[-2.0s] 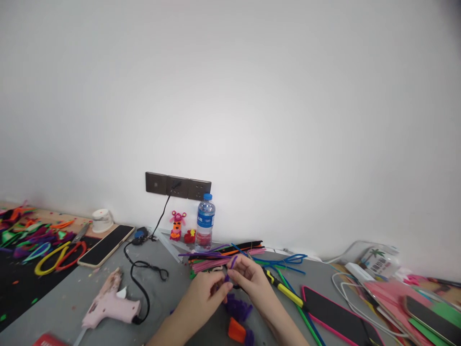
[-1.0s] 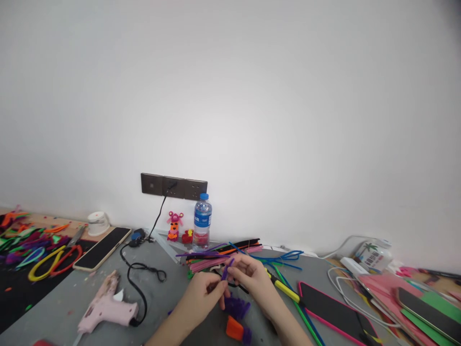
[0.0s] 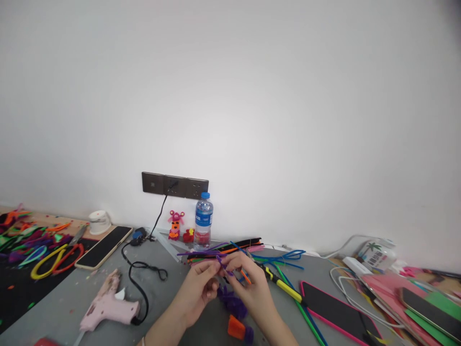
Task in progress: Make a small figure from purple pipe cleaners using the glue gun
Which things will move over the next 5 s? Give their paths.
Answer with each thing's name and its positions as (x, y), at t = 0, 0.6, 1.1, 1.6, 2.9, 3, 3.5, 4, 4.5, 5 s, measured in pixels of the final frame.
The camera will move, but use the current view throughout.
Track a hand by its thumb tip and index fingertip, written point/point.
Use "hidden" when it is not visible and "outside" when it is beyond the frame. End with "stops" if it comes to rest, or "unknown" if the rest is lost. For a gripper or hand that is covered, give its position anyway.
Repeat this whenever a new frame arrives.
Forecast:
small folded purple pipe cleaner: (221, 264) (216, 259) (214, 260) (222, 277) (227, 272) (227, 272) (231, 290) (231, 303) (229, 301) (228, 299)
left hand: (221, 264)/(221, 271) (219, 263)/(217, 263) (220, 269)/(209, 270) (227, 293)/(217, 290) (227, 279)/(226, 282) (224, 282)/(226, 284) (203, 291)/(212, 288) (203, 284)/(212, 286) (204, 282)/(216, 288) (210, 295)/(212, 289)
right hand: (228, 271)/(229, 277) (225, 275)/(220, 281) (225, 278)/(219, 283) (225, 282)/(227, 290) (226, 272)/(228, 278) (228, 271)/(230, 279) (239, 291)/(236, 293) (239, 304)/(234, 306) (233, 278)/(237, 283) (233, 271)/(238, 279)

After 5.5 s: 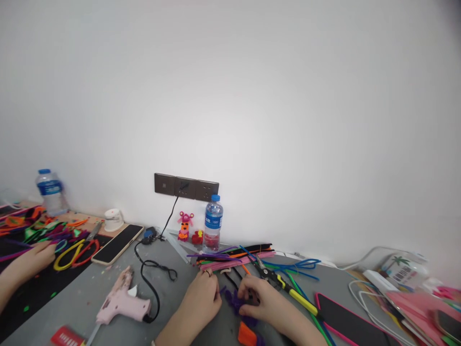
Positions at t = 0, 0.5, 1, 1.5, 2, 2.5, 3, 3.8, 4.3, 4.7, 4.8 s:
small folded purple pipe cleaner: (237, 302) (245, 305) (251, 265) (241, 270) (233, 273) (234, 272) (236, 275) (238, 278) (236, 269) stops
long purple pipe cleaner: (210, 301) (223, 271) (224, 286) (241, 296) (249, 295) (249, 291) (244, 279) (247, 280) (250, 273) (249, 271) (248, 270)
left hand: (212, 293)/(218, 295) (228, 273)/(227, 270) (236, 275)/(234, 271) (239, 274)/(236, 280) (240, 278)/(235, 278) (237, 274)/(235, 272) (236, 273)/(233, 275) (235, 272)/(231, 280) (231, 267)/(227, 274) stops
right hand: (245, 311)/(240, 303) (256, 312)/(242, 303) (247, 270)/(252, 274) (239, 274)/(245, 279) (236, 272)/(239, 277) (236, 272)/(239, 277) (236, 275)/(238, 276) (244, 278)/(246, 287) (244, 270)/(242, 275) (245, 271)/(244, 279) (246, 270)/(244, 279)

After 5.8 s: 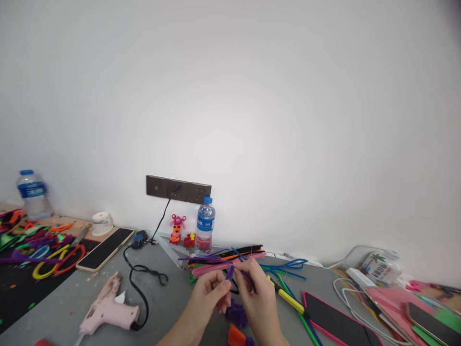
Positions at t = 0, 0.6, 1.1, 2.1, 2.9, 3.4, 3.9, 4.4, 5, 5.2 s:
small folded purple pipe cleaner: (230, 274) (230, 280) (234, 306) hidden hidden hidden hidden hidden hidden hidden
long purple pipe cleaner: (240, 274) (236, 276) (237, 276) (217, 275) (225, 272) (226, 279) (231, 258) (232, 270) (241, 273) (240, 273)
left hand: (233, 278)/(224, 293) (236, 286)/(227, 298) (234, 299)/(228, 310) (218, 266)/(215, 277) (224, 276)/(221, 270) (224, 278)/(221, 275) (215, 261)/(211, 265) (224, 272)/(219, 275) (231, 283)/(225, 281) (227, 281)/(223, 287)
right hand: (238, 270)/(234, 274) (236, 274)/(232, 279) (241, 268)/(236, 271) (222, 279)/(220, 282) (232, 272)/(227, 276) (228, 281)/(221, 279) (260, 258)/(252, 257) (230, 283)/(228, 265) (235, 273)/(237, 275) (234, 272)/(235, 276)

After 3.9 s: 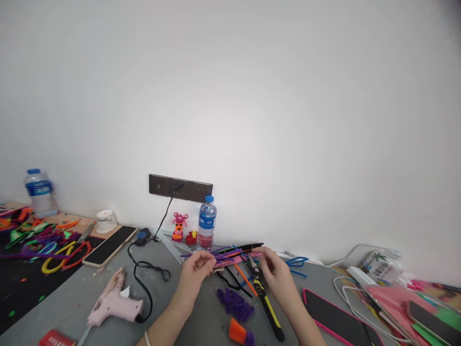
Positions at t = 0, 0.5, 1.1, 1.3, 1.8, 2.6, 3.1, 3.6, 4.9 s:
long purple pipe cleaner: (232, 255) (233, 266) (241, 269) (241, 269) (242, 266) (235, 283) (232, 292) (232, 278) (232, 295)
left hand: (216, 258)/(213, 261) (225, 268)/(221, 271) (231, 279)/(226, 277) (228, 277)/(224, 282) (234, 281)/(231, 282) (238, 291)/(231, 290) (237, 302)/(234, 302) (233, 283)/(227, 289) (229, 290)/(236, 310)
right hand: (260, 255)/(253, 254) (231, 279)/(229, 262) (236, 268)/(238, 271) (235, 268)/(236, 272) (239, 266)/(239, 267) (231, 277)/(234, 283) (230, 281)/(232, 284) (235, 271)/(238, 274) (237, 287)/(233, 291)

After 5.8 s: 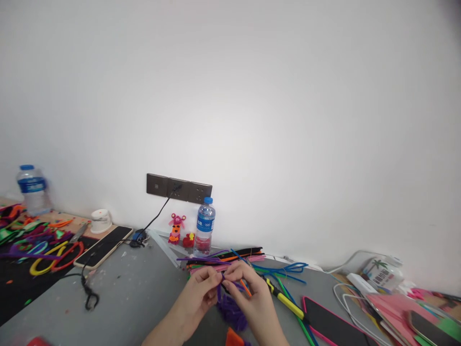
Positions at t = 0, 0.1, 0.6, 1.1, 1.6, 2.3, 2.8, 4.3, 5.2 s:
long purple pipe cleaner: (220, 285) (219, 283) (214, 276) (224, 277) (226, 277) (230, 294) (226, 298) (226, 284) (220, 276)
left hand: (223, 273)/(211, 287) (220, 270)/(212, 287) (214, 264)/(213, 271) (221, 278)/(219, 279) (223, 281)/(221, 281) (235, 310)/(221, 298) (231, 295)/(219, 290) (234, 290)/(227, 291) (216, 264)/(209, 269)
right hand: (225, 278)/(229, 286) (223, 281)/(227, 292) (215, 288)/(212, 287) (230, 274)/(229, 281) (232, 273)/(233, 279) (225, 295)/(227, 299) (226, 281)/(228, 284) (228, 273)/(235, 278) (227, 277)/(228, 286)

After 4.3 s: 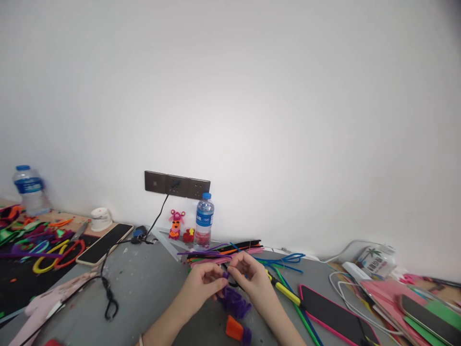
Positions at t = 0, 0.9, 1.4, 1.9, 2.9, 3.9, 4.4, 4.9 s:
long purple pipe cleaner: (225, 276) (219, 268) (220, 268) (224, 268) (220, 298) (225, 272) stops
left hand: (233, 281)/(227, 283) (215, 257)/(209, 263) (216, 257)/(214, 262) (222, 269)/(217, 266) (230, 326)/(222, 287) (225, 279)/(225, 282) (222, 276)/(223, 280) (222, 274)/(220, 279)
right hand: (227, 266)/(234, 270) (226, 269)/(227, 277) (227, 267)/(229, 274) (228, 264)/(229, 272) (219, 306)/(219, 306) (228, 267)/(233, 266) stops

